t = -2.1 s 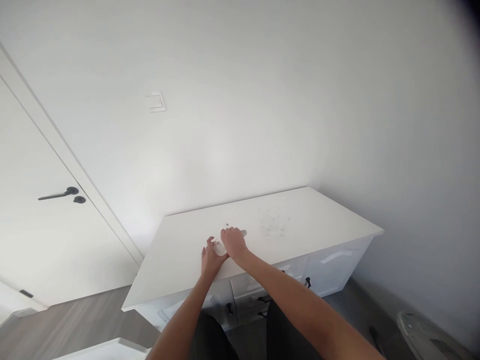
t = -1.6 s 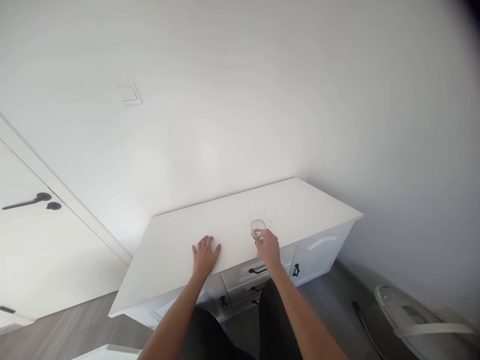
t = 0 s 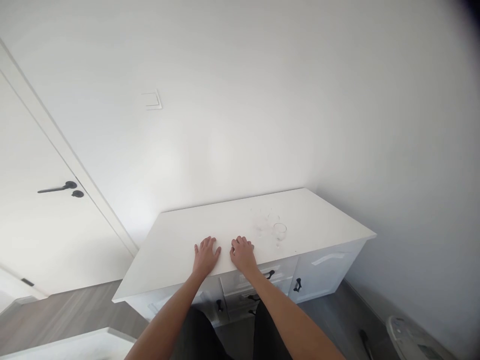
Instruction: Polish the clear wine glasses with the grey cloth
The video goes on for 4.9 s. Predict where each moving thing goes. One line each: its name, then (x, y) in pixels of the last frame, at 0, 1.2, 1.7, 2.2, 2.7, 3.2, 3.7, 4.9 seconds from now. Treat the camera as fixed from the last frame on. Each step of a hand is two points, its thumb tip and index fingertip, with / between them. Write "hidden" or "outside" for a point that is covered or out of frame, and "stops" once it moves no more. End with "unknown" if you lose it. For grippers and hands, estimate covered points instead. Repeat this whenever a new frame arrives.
grey cloth: (233, 248) (227, 242) (209, 242) (218, 244) (216, 225) (222, 257) (225, 251) (272, 268)
left hand: (218, 247)/(216, 240) (219, 248)/(218, 239) (210, 246)/(209, 238) (207, 241)/(209, 236) (199, 217)/(201, 216) (205, 278)/(208, 272) (213, 244)/(215, 238) (238, 248)/(238, 243)
right hand: (234, 247)/(233, 247) (230, 240)/(228, 237) (211, 245)/(213, 240) (227, 235)/(228, 236) (234, 212)/(235, 203) (251, 274)/(241, 269) (237, 245)/(238, 237) (278, 265)/(278, 266)

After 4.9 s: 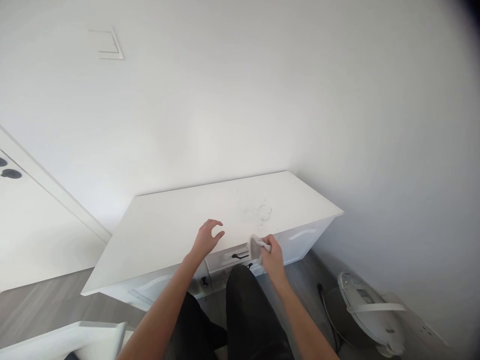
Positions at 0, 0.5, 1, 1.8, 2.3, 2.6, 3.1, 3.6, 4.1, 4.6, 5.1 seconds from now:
grey cloth: (257, 248) (268, 221) (276, 218) (235, 223) (186, 231) (185, 231) (208, 228) (230, 225) stops
clear wine glass: (264, 213) (264, 215) (262, 213) (216, 221) (159, 234) (158, 234) (186, 228) (211, 222) (209, 222) stops
clear wine glass: (246, 212) (243, 208) (242, 208) (197, 219) (136, 237) (136, 237) (138, 237) (137, 238) (137, 242) stops
clear wine glass: (254, 202) (254, 202) (253, 199) (208, 206) (147, 223) (148, 222) (151, 228) stops
clear wine glass: (241, 199) (241, 199) (241, 196) (197, 205) (134, 222) (134, 222) (137, 222) (136, 227) stops
left hand: (223, 231)/(223, 227) (249, 221)/(243, 210) (250, 217)/(247, 208) (208, 224)/(206, 215) (153, 240)/(153, 233) (153, 240)/(153, 232) (152, 241)/(150, 229) (148, 246)/(145, 234) (145, 265)/(135, 259) (208, 230)/(201, 218) (208, 235)/(207, 227)
right hand: (262, 245)/(262, 246) (258, 224)/(262, 214) (253, 222)/(250, 211) (210, 231)/(207, 218) (155, 247)/(151, 234) (154, 249)/(152, 233) unknown

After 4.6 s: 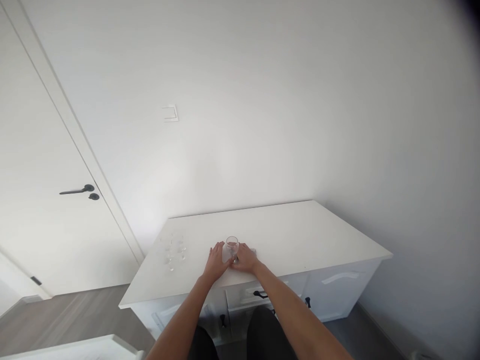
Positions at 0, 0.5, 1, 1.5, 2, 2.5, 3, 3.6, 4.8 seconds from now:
grey cloth: (251, 253) (252, 253) (252, 261) (264, 252) (255, 263) (258, 276) (272, 264) (224, 241) (220, 251)
left hand: (232, 258)/(225, 244) (231, 263)/(230, 254) (232, 263)/(232, 256) stops
right hand: (231, 263)/(227, 245) (230, 270)/(225, 253) (234, 270)/(230, 249) (268, 244)/(266, 245) (256, 253)/(258, 252) (254, 260)/(259, 257) (273, 257)/(279, 254) (227, 249)/(220, 241) (217, 250)/(213, 243)

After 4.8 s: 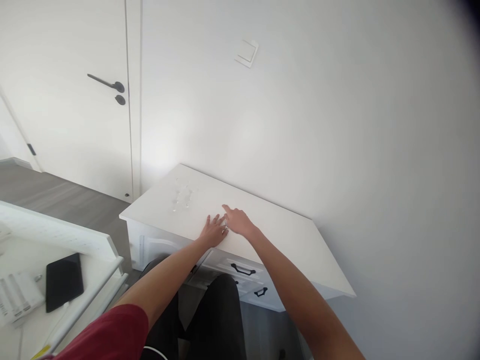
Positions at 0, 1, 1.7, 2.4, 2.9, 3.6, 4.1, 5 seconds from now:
right hand: (227, 215)/(223, 207) (229, 217)/(219, 214) (238, 207)/(230, 205) (236, 216)/(230, 209) (224, 222)/(220, 215) (236, 210)/(232, 213) (224, 223)/(219, 215) (236, 208)/(230, 210)

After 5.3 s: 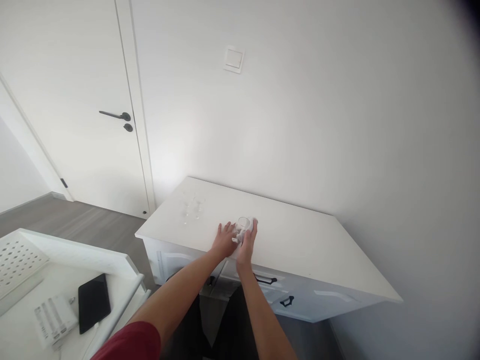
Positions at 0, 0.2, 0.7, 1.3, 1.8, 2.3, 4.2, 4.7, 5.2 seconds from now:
grey cloth: (243, 230) (240, 221) (234, 225) (244, 229) (242, 219) (238, 219) (237, 216) hidden hidden
clear wine glass: (242, 226) (240, 226) (234, 227) (241, 226) (239, 226) (238, 225) (232, 220) hidden hidden
right hand: (247, 231)/(253, 220) (233, 235)/(230, 222) (233, 228)/(233, 228) (248, 215)/(238, 219) (235, 231)/(231, 220) (232, 218)/(235, 223) (239, 221)/(238, 214) unknown

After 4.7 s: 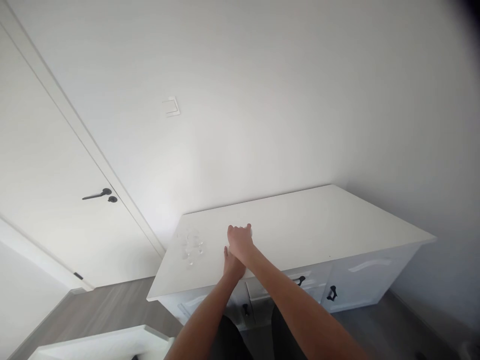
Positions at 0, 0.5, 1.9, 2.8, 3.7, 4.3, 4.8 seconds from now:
grey cloth: hidden hidden (283, 245) (258, 237) (272, 297) (235, 235) (236, 233)

